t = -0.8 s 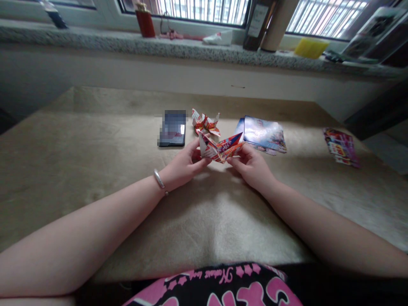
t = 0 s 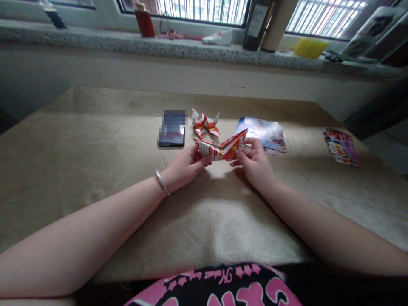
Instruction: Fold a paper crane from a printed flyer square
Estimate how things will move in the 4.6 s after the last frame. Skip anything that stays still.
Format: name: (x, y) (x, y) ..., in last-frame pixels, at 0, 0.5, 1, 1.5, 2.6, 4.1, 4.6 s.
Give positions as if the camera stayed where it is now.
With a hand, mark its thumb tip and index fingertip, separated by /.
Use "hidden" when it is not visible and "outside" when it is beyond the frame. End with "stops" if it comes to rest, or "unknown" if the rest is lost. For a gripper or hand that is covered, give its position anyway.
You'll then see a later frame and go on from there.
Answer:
left hand: (213, 159)/(213, 150) (212, 155)/(211, 150) (213, 159)/(215, 157) (216, 160)/(217, 157) (216, 156)/(217, 147) (217, 144)/(213, 145) (220, 152)/(214, 148)
right hand: (233, 150)/(241, 146) (229, 153)/(230, 151) (227, 154)/(223, 158) (221, 161)/(221, 158) (214, 157)/(217, 148) (221, 148)/(224, 151) (220, 149)/(223, 152)

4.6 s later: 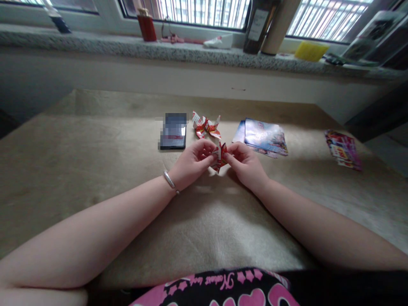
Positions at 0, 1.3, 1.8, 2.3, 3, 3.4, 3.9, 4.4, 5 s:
left hand: (223, 156)/(216, 153) (218, 159)/(219, 160) (218, 162)/(218, 159) (213, 164)/(219, 157) (220, 164)/(219, 148) (216, 168)/(219, 145) (217, 161)/(220, 150) (221, 156)/(217, 153) (223, 157)/(216, 156)
right hand: (222, 154)/(225, 156) (224, 162)/(224, 160) (222, 160)/(222, 159) (217, 160)/(218, 160) (218, 161)/(219, 153) (219, 167)/(217, 154) (218, 162)/(213, 153) (215, 159)/(218, 160) (218, 157)/(222, 156)

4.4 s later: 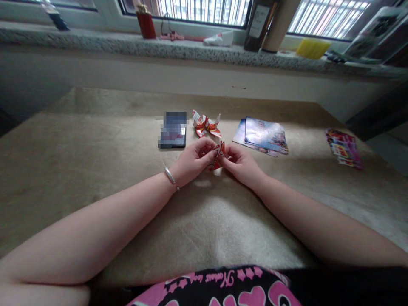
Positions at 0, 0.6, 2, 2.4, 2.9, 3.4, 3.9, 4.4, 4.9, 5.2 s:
left hand: (221, 154)/(217, 151) (224, 155)/(217, 154) (215, 157)/(212, 144) (212, 161)/(216, 160) (215, 163)/(215, 163) (215, 166)/(214, 163) (213, 166)/(214, 164) (208, 172)/(215, 166) (208, 175)/(213, 164) (210, 175)/(218, 162)
right hand: (215, 158)/(219, 158) (218, 156)/(223, 155) (218, 160)/(225, 152) (223, 156)/(221, 156) (215, 167)/(218, 157) (216, 171)/(217, 157) (221, 170)/(217, 170) (227, 169)/(223, 171) (230, 166)/(224, 168) (225, 168)/(215, 165)

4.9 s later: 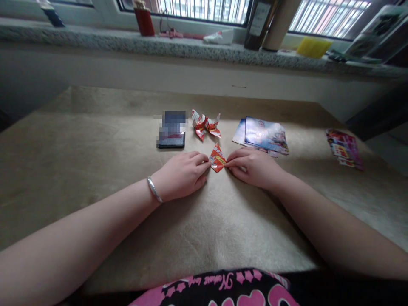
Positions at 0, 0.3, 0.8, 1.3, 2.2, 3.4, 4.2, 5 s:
left hand: (208, 177)/(213, 165) (211, 177)/(218, 164) (207, 180)/(222, 170) (204, 177)/(222, 170) (206, 175)/(218, 162) (208, 165)/(210, 163) (205, 161)/(204, 163) (209, 166)/(212, 163)
right hand: (231, 168)/(225, 169) (226, 169)/(216, 167) (226, 169)/(216, 160) (230, 159)/(218, 149) (228, 160)/(224, 153) (223, 172)/(218, 165) (225, 166)/(224, 166) (225, 166)/(223, 164)

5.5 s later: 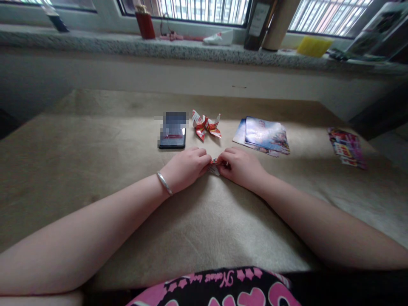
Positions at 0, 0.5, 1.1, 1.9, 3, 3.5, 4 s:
left hand: (207, 165)/(204, 167) (197, 165)/(194, 165) (206, 165)/(209, 161) (206, 165)/(209, 168) (207, 164)/(208, 165) (200, 166)/(202, 168) (200, 167)/(207, 170)
right hand: (220, 166)/(219, 167) (228, 167)/(228, 168) (226, 167)/(227, 167) (227, 165)/(224, 166) (220, 166)/(219, 166) (222, 167)/(220, 169) (225, 169)/(218, 172)

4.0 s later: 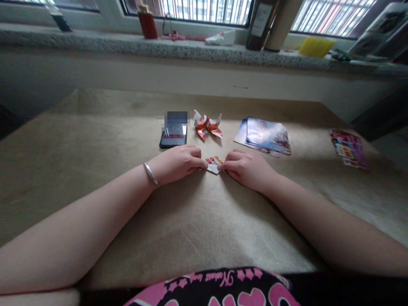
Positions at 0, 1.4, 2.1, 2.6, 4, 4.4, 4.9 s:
left hand: (201, 166)/(207, 169) (198, 167)/(204, 170) (207, 172)/(214, 164) (211, 169)/(215, 164) (206, 174)/(214, 171) (207, 173)/(211, 172) (203, 172)/(209, 173)
right hand: (225, 168)/(219, 170) (235, 165)/(227, 169) (221, 174)/(219, 172) (219, 169)/(214, 160) (216, 171)/(213, 153) (220, 167)/(216, 163) (219, 166)/(213, 154)

